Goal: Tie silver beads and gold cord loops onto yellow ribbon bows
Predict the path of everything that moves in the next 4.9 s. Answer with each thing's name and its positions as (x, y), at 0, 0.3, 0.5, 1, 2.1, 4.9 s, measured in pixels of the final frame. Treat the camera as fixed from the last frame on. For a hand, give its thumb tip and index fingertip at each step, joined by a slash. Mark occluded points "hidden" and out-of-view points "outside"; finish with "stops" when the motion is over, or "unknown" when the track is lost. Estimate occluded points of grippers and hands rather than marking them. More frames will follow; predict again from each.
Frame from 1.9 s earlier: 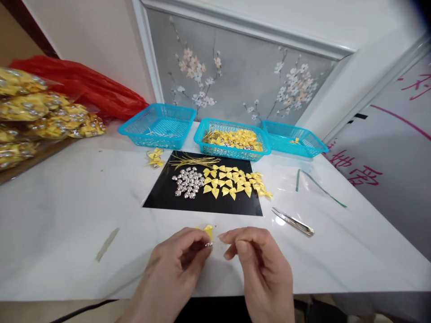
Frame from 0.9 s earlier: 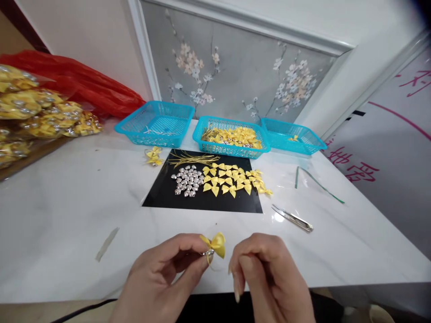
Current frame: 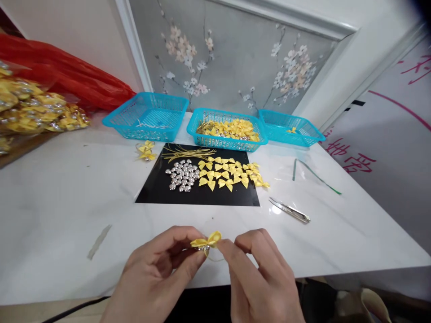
yellow ribbon bow with silver bead: (206, 242) (207, 242) (207, 242) (208, 245) (209, 259) (208, 264)
left hand: (204, 249)/(205, 241) (204, 249)/(204, 240) (204, 249)/(203, 241) (203, 249)/(206, 244) (200, 258)/(201, 273) (202, 265)/(214, 271)
right hand: (237, 251)/(217, 242) (236, 252)/(217, 241) (237, 252)/(217, 241) (234, 255)/(215, 242) (234, 253)/(219, 259) (221, 255)/(210, 267)

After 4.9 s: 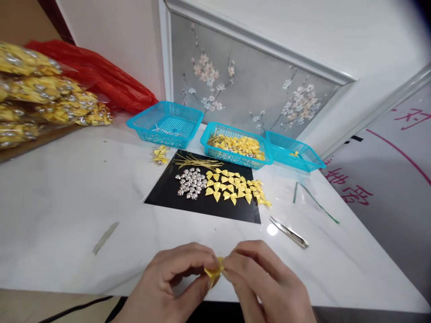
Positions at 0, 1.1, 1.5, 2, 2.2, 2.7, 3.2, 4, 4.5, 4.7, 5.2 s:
yellow ribbon bow with silver bead: (215, 271) (220, 301) (221, 292) (228, 289) (229, 286) (223, 281) (226, 308) (221, 254) (227, 253) stops
sewing needle with thread: hidden (223, 249) (229, 257) (232, 252) (227, 248) (225, 241) hidden hidden hidden hidden hidden
left hand: (209, 272)/(221, 280) (216, 292)/(212, 281) (217, 281)/(210, 273) (221, 286)/(216, 277) (223, 285)/(215, 276) (225, 281)/(218, 271) (215, 292)/(219, 232) (215, 244)/(225, 252) (220, 209)/(230, 206) (227, 169)/(228, 164) (203, 162)/(203, 156)
right hand: (230, 264)/(218, 275) (236, 197)/(238, 212) (246, 219)/(243, 220) (247, 219)/(241, 220) (243, 215)/(237, 212) (243, 211)/(236, 214) (217, 274)/(199, 273) (228, 243)/(219, 253) (238, 227)/(227, 228) (236, 230)/(229, 240) (236, 228)/(227, 241)

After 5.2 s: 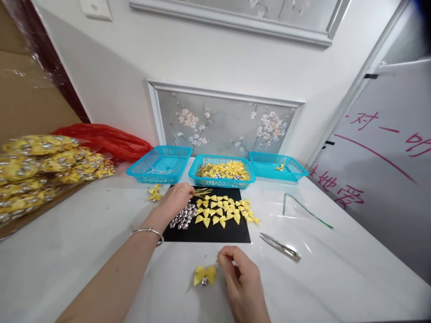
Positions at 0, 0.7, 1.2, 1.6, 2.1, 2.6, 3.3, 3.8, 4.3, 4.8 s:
gold cord: hidden hidden (193, 179) (213, 227) (223, 232) (211, 269) (203, 288) (199, 295) (198, 297) (204, 311)
sewing needle with thread: hidden hidden hidden (220, 241) (202, 255) (203, 258) (206, 262) (206, 266) (206, 269) (206, 273)
left hand: (196, 193)/(196, 188) (195, 196)/(195, 188) (196, 181)/(194, 175) (203, 235)/(206, 239) (183, 270)/(197, 262) (198, 292)/(205, 303) (208, 293)/(203, 322) (203, 299)/(199, 322) (204, 296)/outside (199, 300)/outside
right hand: (223, 252)/(218, 267) (222, 253)/(217, 267) (222, 252)/(217, 258) (229, 244)/(218, 242) (220, 248)/(214, 242) (218, 244)/(211, 241) (217, 280)/(196, 265) (210, 287)/(194, 270) (209, 288)/(194, 273) (209, 294)/(191, 286)

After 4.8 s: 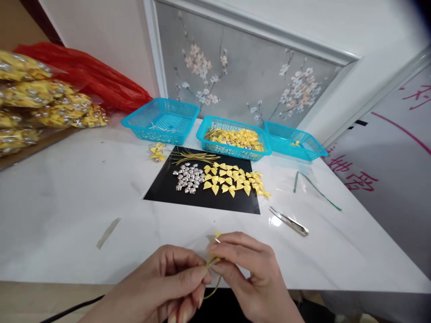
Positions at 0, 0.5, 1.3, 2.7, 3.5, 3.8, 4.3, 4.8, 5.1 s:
yellow ribbon bow with silver bead: (218, 236) (218, 236) (218, 236) (218, 236) (225, 242) (227, 242) (226, 244) (228, 243) (227, 248)
gold cord: (215, 276) (214, 276) (214, 278) (219, 263) (239, 258) (242, 255) (245, 254) (217, 255) (215, 258)
left hand: (209, 265)/(204, 286) (208, 264)/(209, 282) (212, 270)/(208, 287) (214, 254)/(222, 264) (214, 238)/(219, 248) (211, 238)/(216, 231) (220, 229)/(220, 241) (214, 241)/(222, 241) (212, 248)/(227, 256)
right hand: (219, 259)/(202, 253) (219, 259)/(199, 262) (222, 261)/(202, 267) (232, 254)/(216, 254) (247, 244)/(236, 253) (249, 240)/(242, 254) (251, 240)/(244, 252) (239, 253)/(225, 259) (238, 254)/(221, 253)

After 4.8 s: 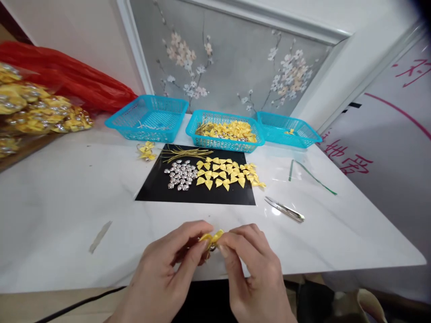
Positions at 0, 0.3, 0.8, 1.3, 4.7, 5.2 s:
yellow ribbon bow with silver bead: (212, 240) (210, 246) (213, 242) (213, 241) (204, 231) (202, 233)
gold cord: (208, 251) (205, 255) (216, 264) (215, 260) (197, 245) (192, 251)
left hand: (205, 238)/(213, 237) (203, 244)/(218, 252) (211, 243)/(214, 233) (210, 235)/(217, 237) (208, 234)/(196, 234) (204, 232)/(191, 233)
right hand: (230, 248)/(216, 255) (230, 249)/(211, 249) (234, 252)/(213, 249) (234, 250)/(214, 248) (197, 259)/(177, 293) (232, 246)/(216, 243)

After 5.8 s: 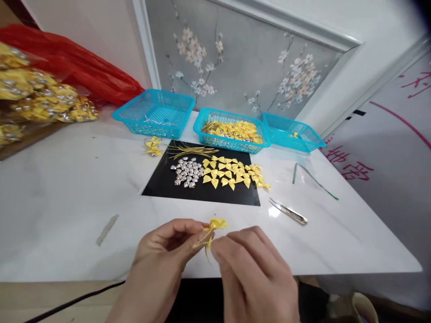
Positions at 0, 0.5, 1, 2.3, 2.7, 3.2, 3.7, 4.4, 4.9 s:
gold cord: (203, 241) (204, 242) (207, 243) (211, 237) (208, 242) (203, 249) (203, 245) stops
sewing needle with thread: (225, 232) (225, 232) (228, 231) (235, 217) (236, 220) (239, 223) (232, 226) (223, 229) (224, 228)
left hand: (213, 232)/(203, 232) (209, 236)/(200, 228) (206, 239)/(201, 228) (212, 235)/(214, 237) (212, 238)/(213, 240) (214, 232)/(207, 233) (216, 234)/(204, 231) (208, 237)/(200, 232) (207, 240)/(201, 232)
right hand: (220, 248)/(204, 252) (234, 243)/(220, 241) (242, 240)/(225, 243) (232, 240)/(220, 238) (230, 242)/(216, 241) (245, 242)/(225, 238) (199, 262)/(184, 308) (240, 236)/(223, 236) (242, 233)/(220, 235)

